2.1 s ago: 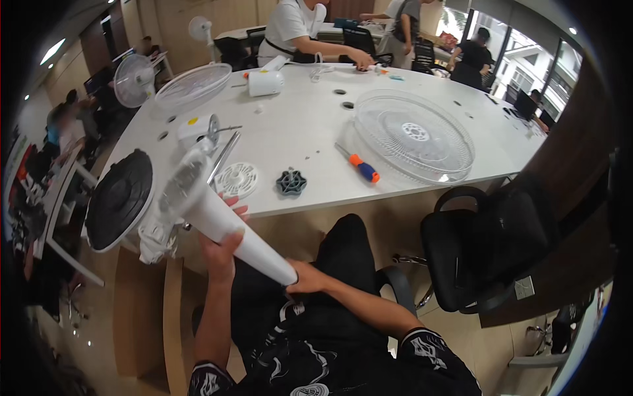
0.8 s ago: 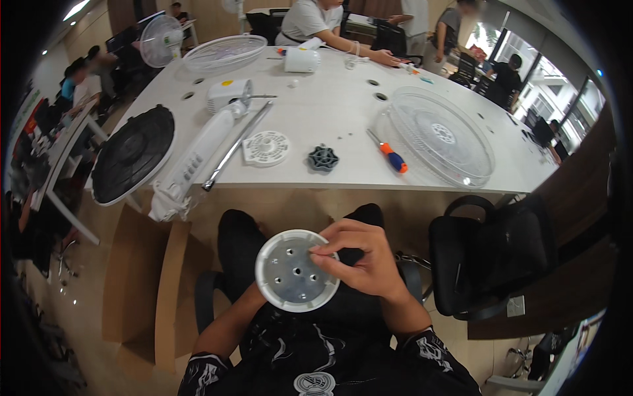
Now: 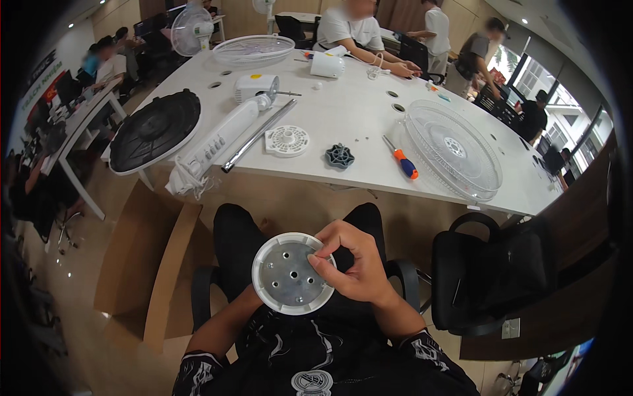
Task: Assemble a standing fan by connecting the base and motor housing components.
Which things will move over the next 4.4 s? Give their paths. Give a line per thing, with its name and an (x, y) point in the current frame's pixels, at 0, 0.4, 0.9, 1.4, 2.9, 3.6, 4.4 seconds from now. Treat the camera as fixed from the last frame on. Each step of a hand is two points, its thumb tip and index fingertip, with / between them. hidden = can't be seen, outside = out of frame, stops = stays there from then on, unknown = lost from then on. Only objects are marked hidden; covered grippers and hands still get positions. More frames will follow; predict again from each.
white plastic fan stand column: (294, 274) (285, 281) (286, 277) (314, 274) (266, 257) (324, 229) (352, 233)
left hand: (280, 272)/(296, 256) (278, 274)/(289, 255) (279, 272)/(290, 255) (306, 265)/(319, 251) (161, 255)/(169, 234) (327, 246)/(326, 196) (244, 148)/(233, 148)
right hand: (314, 259)/(322, 257) (300, 265)/(308, 262) (300, 259)/(303, 245) (338, 260)/(341, 241) (375, 228)/(356, 211) (306, 243)/(308, 223) (335, 243)/(343, 225)

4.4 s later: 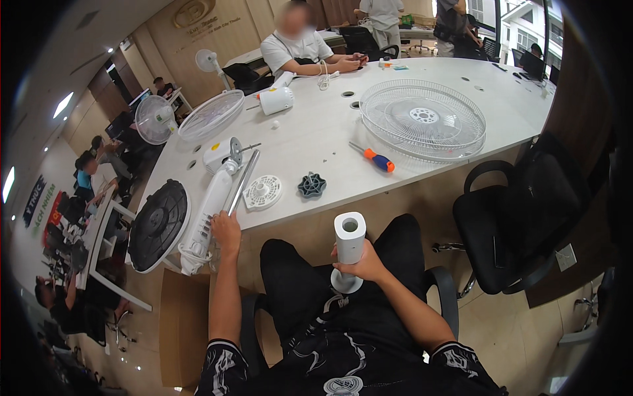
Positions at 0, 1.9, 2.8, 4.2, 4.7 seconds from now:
white plastic fan stand column: (348, 251) (318, 265) (347, 255) (305, 269) (332, 260)
chrome metal tube: (241, 186) (191, 238) (352, 138) (248, 179) (290, 122)
left hand: (234, 212)/(226, 216) (81, 245)/(78, 203) (391, 69)/(347, 43) (205, 63)/(203, 44) outside
right hand: (336, 267)/(337, 248) (307, 279)/(300, 257) (335, 266)/(335, 247) (299, 283)/(288, 261) (322, 271)/(318, 249)

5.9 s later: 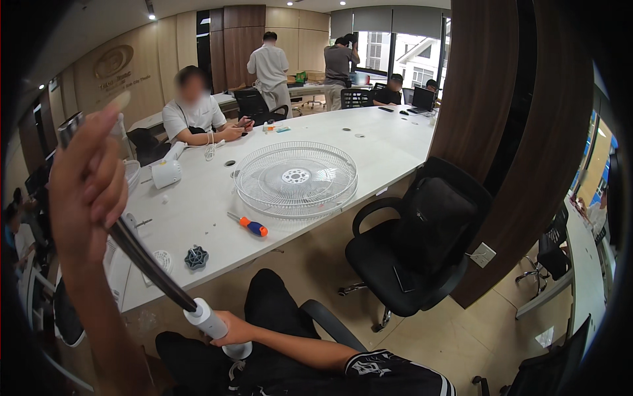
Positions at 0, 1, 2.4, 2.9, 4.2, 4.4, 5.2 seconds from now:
white plastic fan stand column: (218, 329) (219, 330) (227, 321) (211, 338) (226, 323) (227, 320) (199, 337)
chrome metal tube: (127, 243) (146, 253) (201, 287) (174, 307) (195, 292) (199, 287) (171, 310)
left hand: (95, 118)/(118, 114) (127, 158)/(128, 185) (223, 286)/(211, 301) (186, 311)/(174, 294) (200, 301)/(196, 281) (207, 293)/(195, 279) (191, 323)/(166, 302)
right hand: (213, 343)/(201, 324) (213, 342)/(201, 322) (220, 336)/(214, 322) (207, 351)/(196, 337) (220, 340)/(208, 313) (220, 337)/(211, 311) (202, 352)/(185, 329)

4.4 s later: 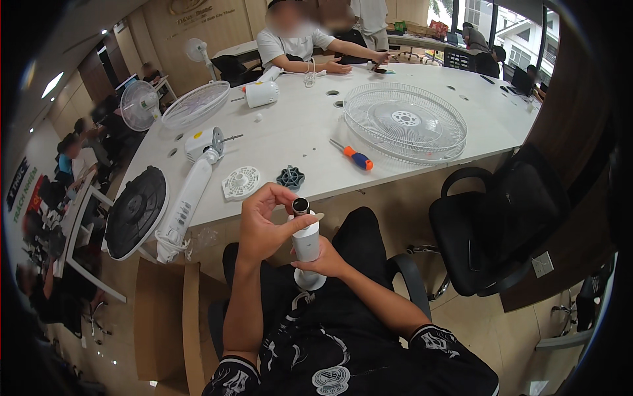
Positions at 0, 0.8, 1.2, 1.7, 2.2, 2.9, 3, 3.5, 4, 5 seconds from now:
white plastic fan stand column: (308, 250) (277, 264) (271, 267) (286, 264) (294, 261) (269, 278) (270, 275) (275, 266) (302, 247) (277, 260)
chrome metal tube: (302, 209) (253, 231) (230, 246) (246, 245) (259, 243) (230, 275) (233, 270) (254, 243) (289, 201) (259, 213)
small white knob screw: hidden hidden hidden hidden hidden hidden (456, 149) (471, 147) (320, 222) (289, 244)
left hand: (309, 217)/(299, 199) (279, 248)/(254, 221) (272, 260)/(239, 237) (287, 260)/(269, 235) (297, 260)/(279, 233) (270, 279)/(247, 259) (273, 275)/(249, 255) (287, 259)/(267, 239) (318, 230)/(295, 209) (288, 246)/(262, 230)
right hand: (295, 267)/(292, 237) (272, 280)/(259, 253) (272, 290)/(259, 254) (405, 172)/(409, 170) (465, 165)/(453, 170) (443, 155)/(449, 153) (449, 154)/(455, 153) (466, 150)/(469, 146) (320, 230)/(315, 210) (288, 247)/(291, 242)

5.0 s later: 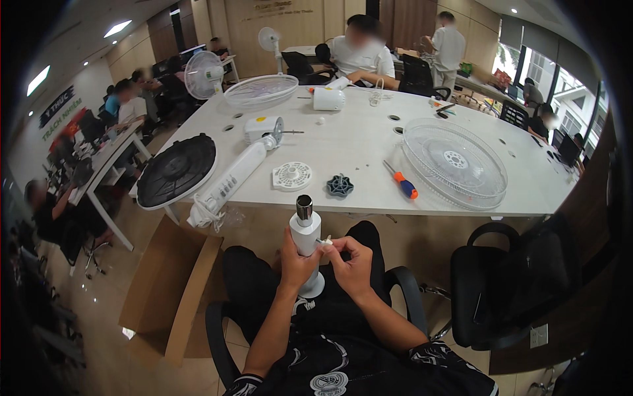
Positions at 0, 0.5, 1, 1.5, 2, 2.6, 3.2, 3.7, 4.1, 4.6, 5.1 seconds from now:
white plastic fan stand column: (308, 255) (304, 255) (328, 256) (332, 259) (319, 268) (318, 271) (336, 275) (342, 277) (329, 268) (299, 270) (310, 266)
chrome metal tube: (305, 208) (299, 211) (333, 215) (339, 222) (309, 221) (291, 235) (324, 235) (339, 243) (324, 228) (283, 233) (296, 226)
small white knob screw: (326, 244) (321, 247) (347, 251) (356, 251) (338, 240) (320, 249) (349, 253) (362, 261) (345, 246) (312, 246) (324, 243)
left hand: (323, 246)/(303, 224) (322, 253)/(297, 226) (327, 244)/(323, 225) (345, 253)/(336, 230) (328, 248)/(307, 218) (286, 242)/(295, 220) (324, 245)/(335, 231) (340, 258)/(349, 251) (334, 237)/(336, 220) (293, 240)/(290, 219) (306, 235)/(299, 216)
right hand: (325, 245)/(328, 242) (328, 232)/(326, 245) (344, 253)/(347, 246) (358, 256)/(362, 244) (342, 241)/(343, 233) (319, 251)/(315, 245) (353, 242)/(347, 256) (364, 263)/(357, 256) (345, 256)/(345, 241) (312, 252)/(308, 237) (329, 248)/(331, 224)

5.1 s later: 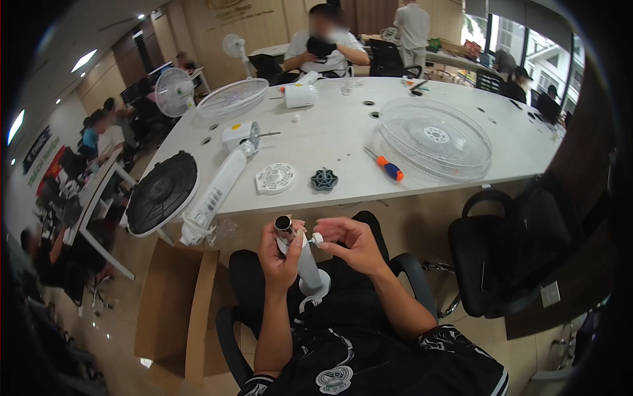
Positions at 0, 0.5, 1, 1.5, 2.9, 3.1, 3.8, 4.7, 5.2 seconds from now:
white plastic fan stand column: (306, 265) (342, 262) (346, 260) (318, 269) (342, 266) (362, 266) (376, 261) (301, 275) (309, 267)
chrome metal tube: (285, 228) (330, 220) (337, 219) (304, 232) (337, 226) (360, 223) (379, 229) (257, 243) (277, 235)
small white knob screw: (316, 240) (354, 240) (361, 238) (330, 244) (353, 242) (378, 245) (394, 249) (297, 248) (309, 243)
left hand: (297, 235)/(287, 218) (340, 230)/(335, 210) (347, 230)/(342, 212) (317, 240)/(307, 223) (342, 238)/(341, 219) (368, 237)/(366, 217) (383, 241)/(384, 224) (274, 252)/(265, 231) (290, 245)/(283, 227)
right hand: (322, 244)/(320, 220) (357, 238)/(357, 223) (369, 233)/(374, 214) (334, 243)/(326, 230) (357, 243)/(354, 236) (383, 247)/(382, 236) (394, 249)/(385, 256) (300, 252)/(297, 234) (314, 242)/(310, 241)

